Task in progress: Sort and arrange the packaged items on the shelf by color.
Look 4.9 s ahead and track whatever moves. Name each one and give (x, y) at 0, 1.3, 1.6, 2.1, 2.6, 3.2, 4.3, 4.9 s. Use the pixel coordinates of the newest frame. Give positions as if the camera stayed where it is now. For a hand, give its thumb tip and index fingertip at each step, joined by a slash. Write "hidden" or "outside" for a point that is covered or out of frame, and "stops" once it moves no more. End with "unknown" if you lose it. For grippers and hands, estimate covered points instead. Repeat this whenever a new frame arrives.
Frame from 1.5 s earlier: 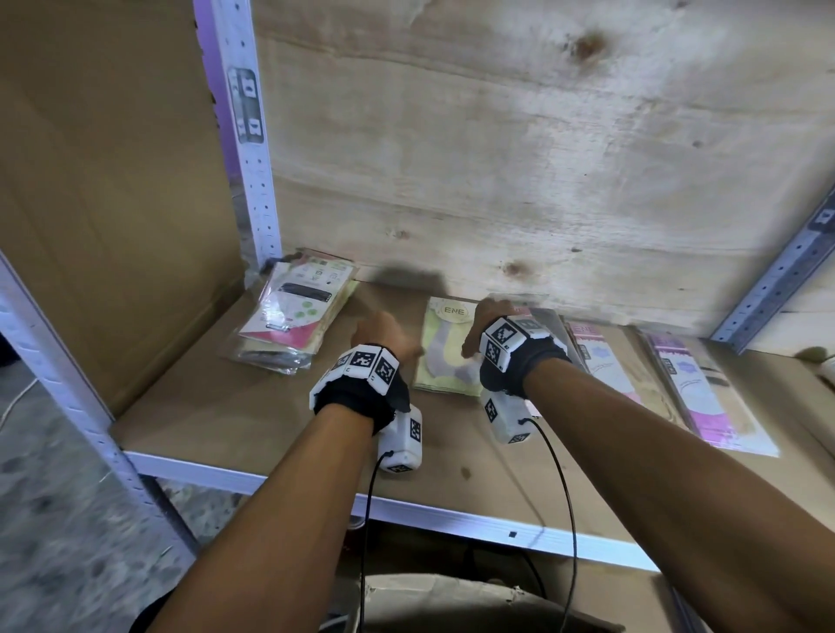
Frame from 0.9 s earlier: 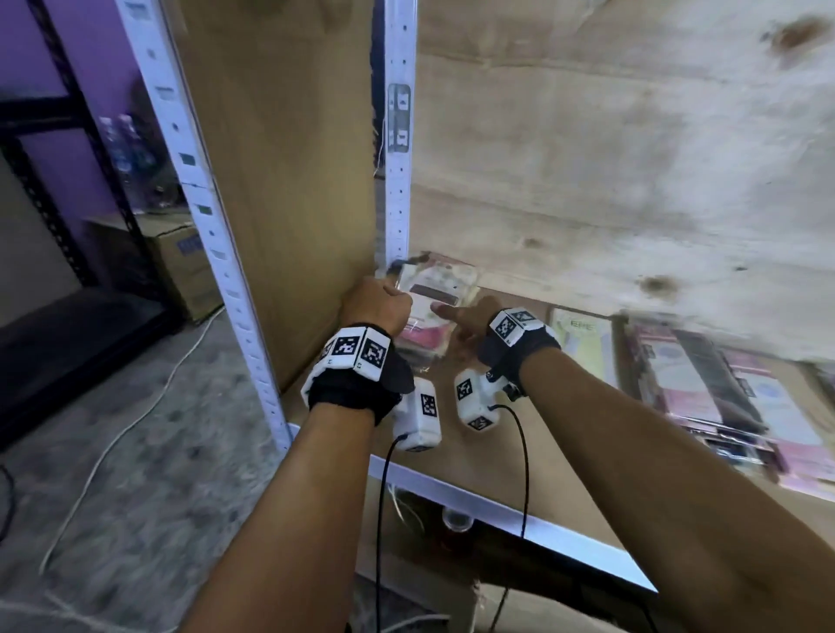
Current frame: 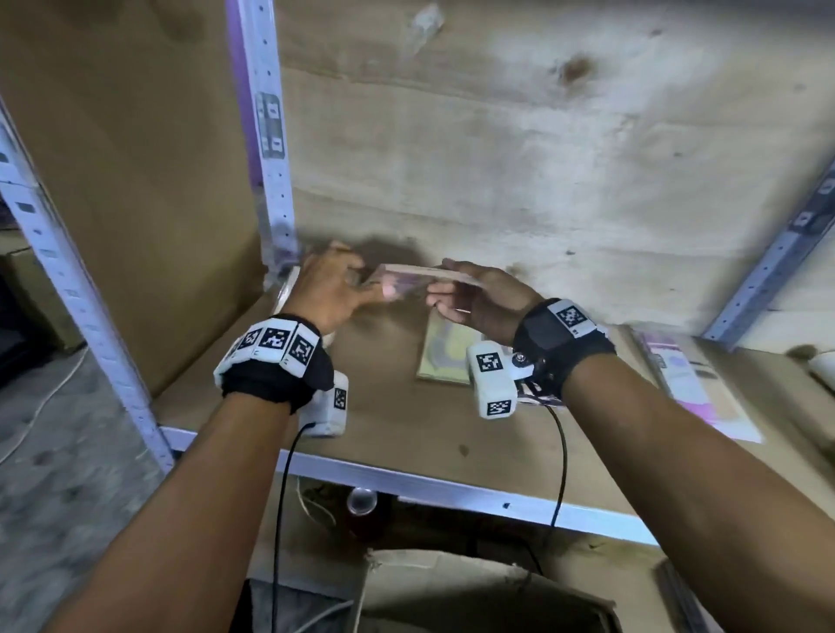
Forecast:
beige stocking packet with pink label: (420, 277) (527, 396) (541, 404) (558, 402) (607, 342) (627, 346) (615, 366) (615, 366)
left hand: (397, 293)/(374, 292) (465, 323)/(469, 326) (476, 305)/(466, 341) (492, 317)/(496, 348) (563, 307)/(556, 336) (611, 370)/(590, 354) (543, 298)/(537, 305) (331, 296)/(333, 299)
right hand: (449, 264)/(435, 271) (587, 403)/(574, 390) (602, 416)/(598, 410) (625, 410)/(614, 410) (668, 371)/(655, 361) (665, 372)/(667, 374) (643, 347)/(641, 349) (430, 329)/(431, 330)

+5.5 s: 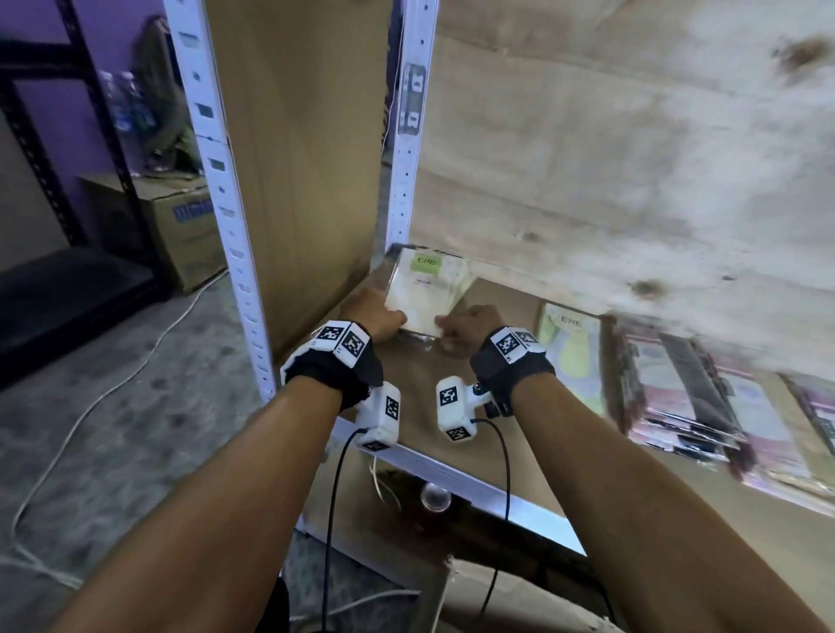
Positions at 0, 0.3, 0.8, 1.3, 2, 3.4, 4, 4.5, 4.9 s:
green packet with white sock picture: (424, 291) (439, 308) (509, 333) (593, 353) (660, 432) (769, 422) (710, 340) (668, 361) (675, 367)
left hand: (401, 316)/(394, 299) (403, 320)/(394, 322) (492, 273)/(475, 296) (526, 298)/(526, 294) (558, 306)/(552, 315) (598, 412)/(592, 403) (559, 350)/(553, 337) (554, 366)/(539, 360) (553, 371)/(538, 363)
right hand: (434, 323)/(442, 331) (464, 344)/(471, 345) (530, 334)/(546, 332) (615, 388)/(622, 379) (638, 440)/(622, 420) (640, 421)/(621, 392) (609, 355)/(625, 353) (586, 371)/(615, 344) (587, 365)/(607, 353)

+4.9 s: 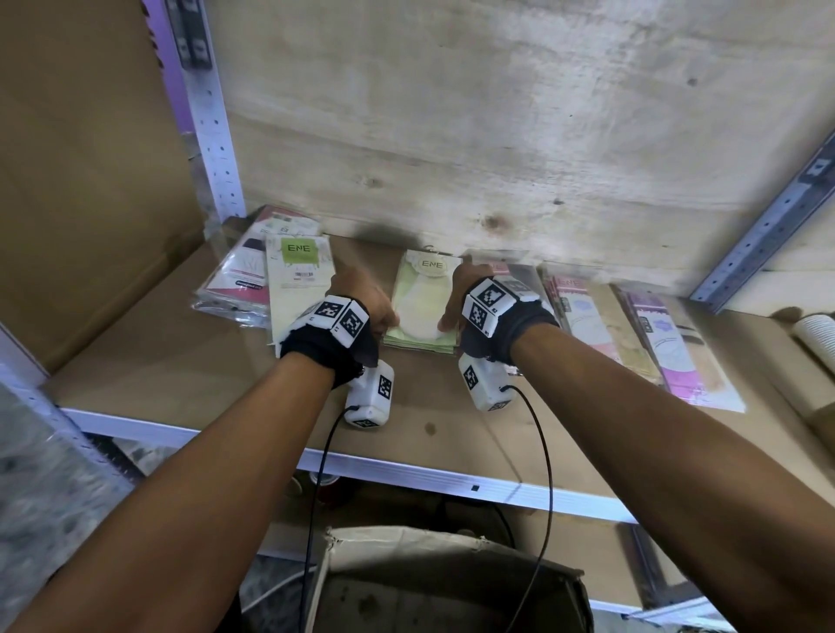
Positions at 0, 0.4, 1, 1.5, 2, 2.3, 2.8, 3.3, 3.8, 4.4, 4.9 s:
green packet with white sock picture: (424, 299) (401, 296) (304, 312) (304, 312) (304, 312) (304, 312) (304, 312) (304, 312) (304, 312) hidden hidden
green packet with pink sock picture: (299, 281) (299, 281) (292, 289) (318, 262) (357, 294) (390, 305) (393, 348) (423, 277) (426, 260) (424, 287) (421, 298)
left hand: (404, 322)/(391, 317) (389, 302)/(367, 297) (296, 290)/(276, 296) (293, 212)/(300, 257) (315, 260)/(328, 260) (334, 264)/(347, 267) (340, 252)/(332, 271) (410, 319)/(406, 321) (397, 301)/(387, 295) (414, 320)/(396, 316) (409, 324)/(389, 318)
right hand: (443, 309)/(460, 294) (439, 311)/(460, 283) (329, 302)/(345, 299) (352, 267)/(357, 257) (368, 320)/(382, 292) (421, 315)/(433, 310) (432, 354)/(434, 347) (438, 296)/(447, 298) (445, 300)/(454, 297) (441, 318)/(466, 293) (448, 311)/(463, 282)

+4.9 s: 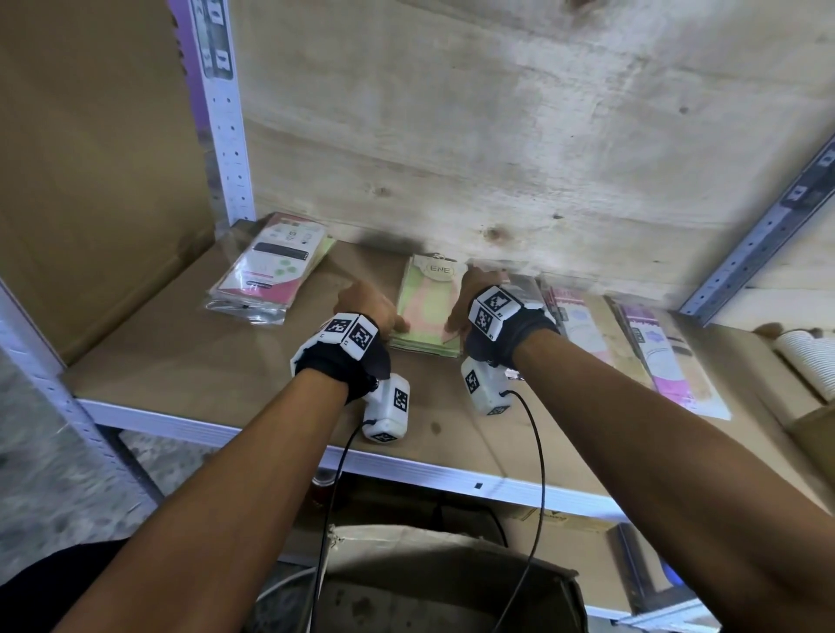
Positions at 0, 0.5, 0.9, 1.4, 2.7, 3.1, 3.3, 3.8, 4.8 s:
green packet with pink sock picture: (429, 303) (426, 301) (457, 309) (498, 321) stops
beige stocking packet with pink label: (273, 262) (273, 262) (273, 262) (250, 254) (498, 299) (531, 344) (533, 356) (536, 295) (513, 357)
left hand: (415, 328)/(395, 321) (413, 310)/(386, 311) (302, 248)/(291, 258) (250, 270)/(247, 275) (452, 261)/(458, 272) (447, 263)/(446, 281) (457, 291)/(451, 306) (498, 334)/(497, 311) (420, 239)/(405, 289)
right hand: (452, 317)/(466, 289) (452, 306)/(464, 289) (349, 285)/(351, 278) (269, 289)/(277, 289) (525, 313)/(524, 302) (561, 359)/(548, 335) (580, 353)/(559, 331) (553, 317)/(536, 328) (559, 364)/(547, 353)

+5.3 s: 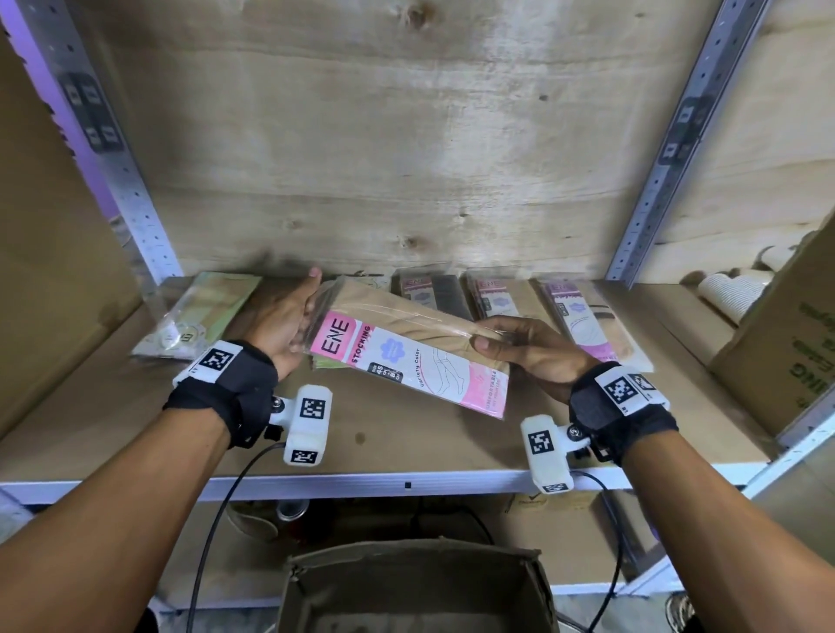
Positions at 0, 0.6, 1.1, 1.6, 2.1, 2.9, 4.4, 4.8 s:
beige stocking packet with pink label: (411, 347) (434, 310) (448, 310) (510, 277) (520, 316) stops
green packet with orange sock picture: (200, 315) (200, 315) (200, 315) (200, 315) (200, 315) (200, 315) (215, 320) (251, 335)
left hand: (322, 271)/(331, 302) (295, 248)/(341, 299) (434, 349)/(428, 336) (496, 311)/(486, 298) (505, 329)/(486, 313) (474, 242)/(466, 248) (173, 346)/(172, 356) (168, 295)/(174, 293)
right hand: (477, 344)/(462, 334) (494, 322)/(490, 315) (485, 350)/(494, 337) (547, 317)/(557, 312) (553, 336)/(558, 331) (566, 288)/(568, 294) (227, 340)/(245, 325) (287, 329)/(289, 324)

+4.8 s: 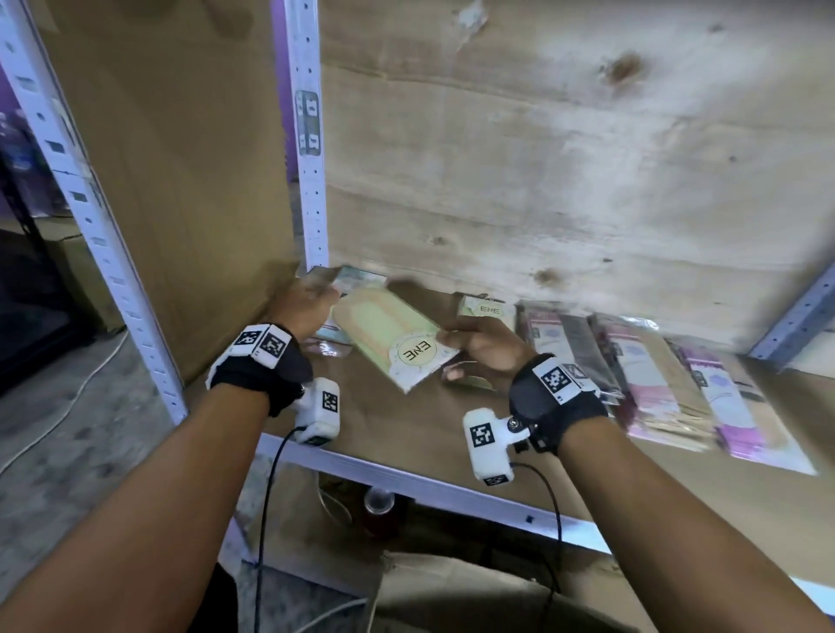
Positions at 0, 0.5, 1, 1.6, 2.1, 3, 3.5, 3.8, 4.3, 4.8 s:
green packet with orange sock picture: (391, 335) (482, 344) (548, 324) (515, 379) (526, 388) (506, 302) (486, 328) (484, 335) (482, 337) (486, 304)
left hand: (340, 286)/(342, 285) (434, 308)/(424, 310) (526, 358)/(514, 332) (466, 290)/(466, 302) (477, 292)/(448, 327) (478, 329)/(466, 321) (464, 347)/(454, 339) (465, 350)/(455, 342) (459, 338)/(446, 338) (342, 316)/(324, 302)
right hand: (438, 339)/(436, 334) (571, 353)/(549, 350) (564, 351)/(568, 356) (567, 388)/(554, 379) (578, 396)/(560, 384) (525, 337)/(535, 333) (493, 360)/(518, 336) (500, 360)/(520, 337) (498, 361)/(514, 335) (395, 323)/(396, 326)

